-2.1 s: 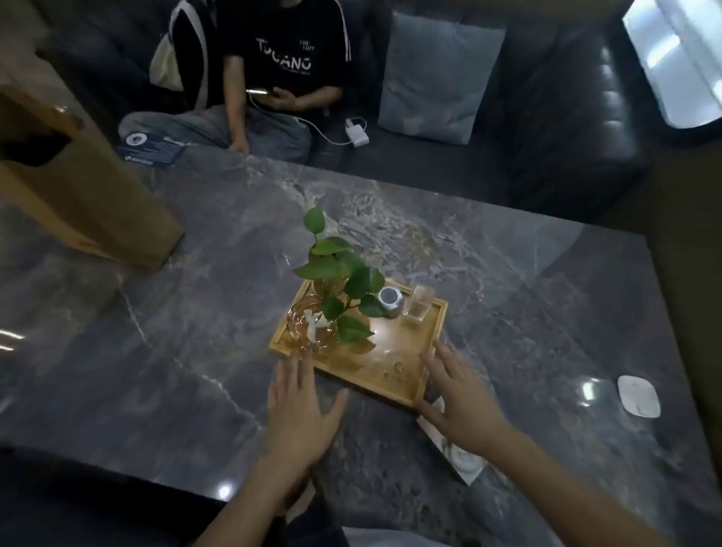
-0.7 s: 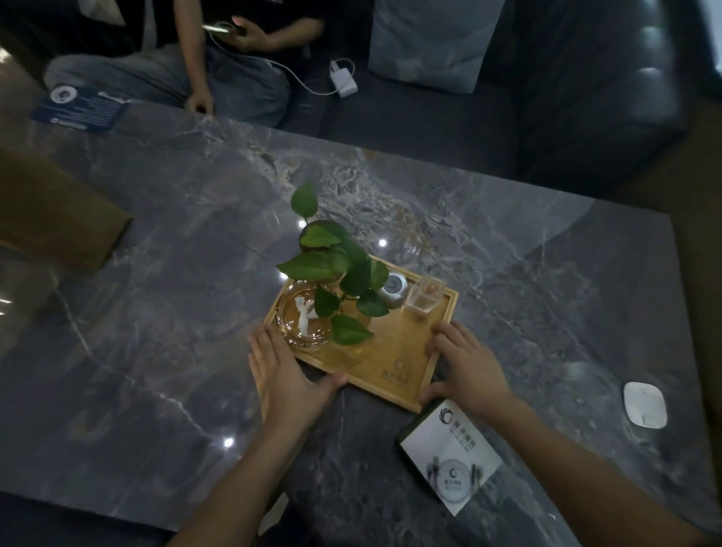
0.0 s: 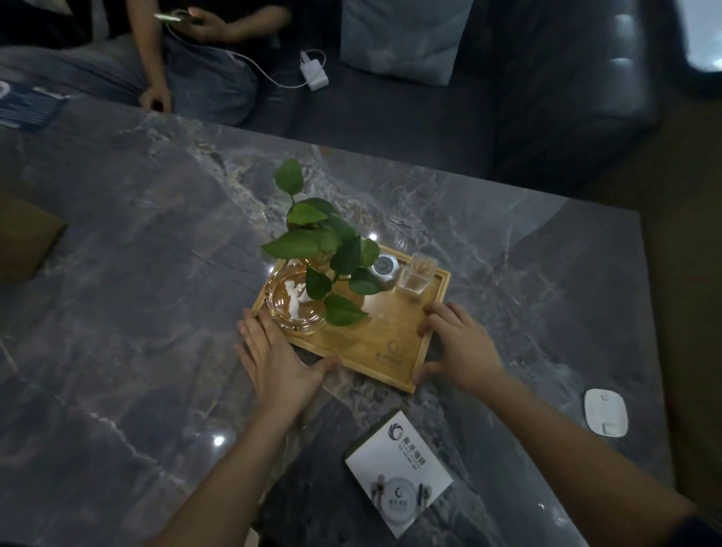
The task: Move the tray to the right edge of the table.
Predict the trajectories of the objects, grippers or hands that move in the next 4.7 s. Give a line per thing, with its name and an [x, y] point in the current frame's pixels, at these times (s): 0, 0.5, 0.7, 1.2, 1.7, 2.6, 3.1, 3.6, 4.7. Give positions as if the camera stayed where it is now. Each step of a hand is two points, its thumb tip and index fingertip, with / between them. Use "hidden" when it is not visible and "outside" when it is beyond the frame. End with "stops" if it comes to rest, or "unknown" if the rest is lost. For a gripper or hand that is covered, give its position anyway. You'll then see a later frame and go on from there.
wooden tray with plant and small items: [352, 311] [367, 295] [371, 292] [398, 283] [441, 277] [478, 283] [481, 282] [480, 282] [513, 282]
left hand: [343, 355]/[260, 307] [367, 338]/[278, 294] [369, 335]/[281, 290] [378, 321]/[307, 257] [399, 302]/[364, 221] [427, 287]/[413, 210] [472, 348]/[440, 294] [485, 358]/[455, 301] [518, 364]/[483, 302]
right hand: [411, 381]/[420, 333] [428, 361]/[434, 316] [430, 360]/[437, 314] [437, 354]/[453, 322] [440, 358]/[476, 340] [446, 358]/[477, 357] [476, 359]/[485, 359] [486, 360]/[486, 357] [521, 363]/[518, 355]

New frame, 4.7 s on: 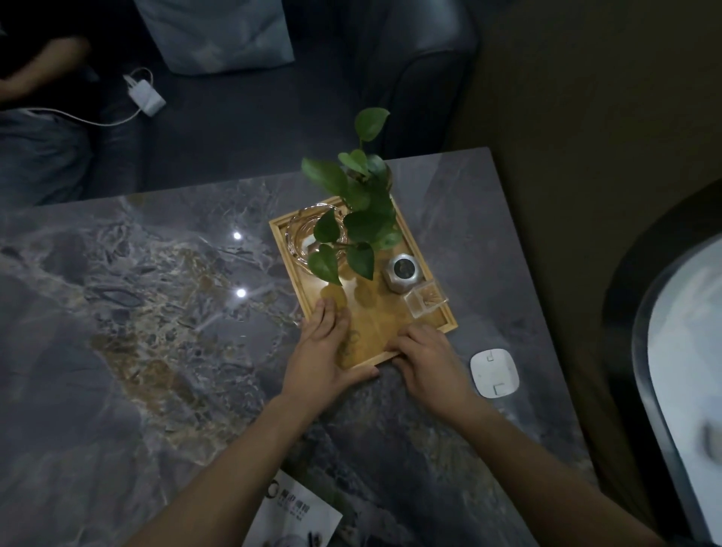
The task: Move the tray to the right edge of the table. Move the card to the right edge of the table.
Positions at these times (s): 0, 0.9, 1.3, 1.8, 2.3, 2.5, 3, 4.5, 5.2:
wooden tray with plant and small items: [361, 277] [419, 265] [443, 265] [461, 268] [479, 266] [478, 266] [480, 269] [479, 275] [479, 275]
white printed card box: [289, 522] [289, 522] [289, 522] hidden hidden hidden hidden [306, 492] [308, 487]
left hand: [381, 366]/[345, 305] [433, 353]/[399, 290] [458, 353]/[423, 290] [472, 356]/[439, 289] [483, 353]/[455, 286] [486, 351]/[456, 283] [484, 357]/[458, 300] outside/[246, 508] outside/[248, 506]
right hand: [394, 358]/[388, 350] [447, 349]/[439, 343] [471, 350]/[462, 343] [484, 354]/[476, 345] [495, 353]/[486, 341] [495, 351]/[487, 342] [498, 364]/[492, 343] outside/[326, 500] outside/[329, 491]

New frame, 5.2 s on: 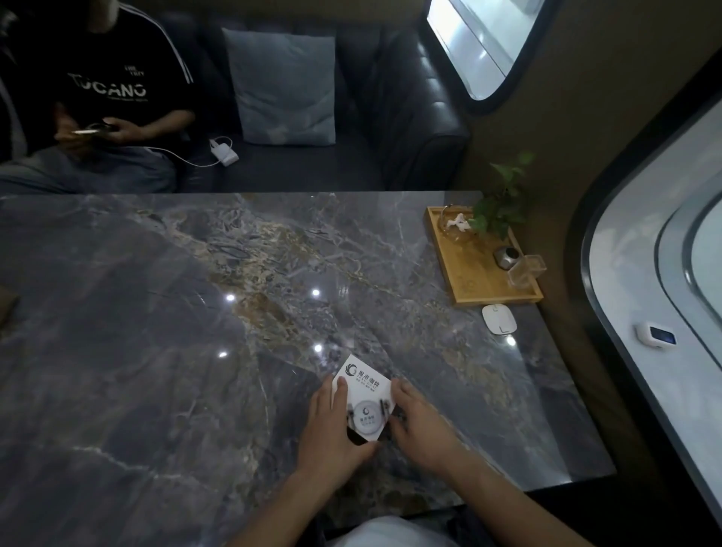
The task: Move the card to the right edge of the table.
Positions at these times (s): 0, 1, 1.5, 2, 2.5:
white printed card box: [364, 398] [469, 381] [527, 367] [552, 356] [556, 351]
left hand: [385, 430]/[340, 369] [480, 419]/[449, 346] [537, 400]/[518, 330] [558, 386]/[546, 323] [560, 380]/[554, 321]
right hand: [390, 411]/[392, 375] [496, 390]/[488, 368] [552, 385]/[545, 357] [566, 385]/[561, 359] [564, 382]/[560, 354]

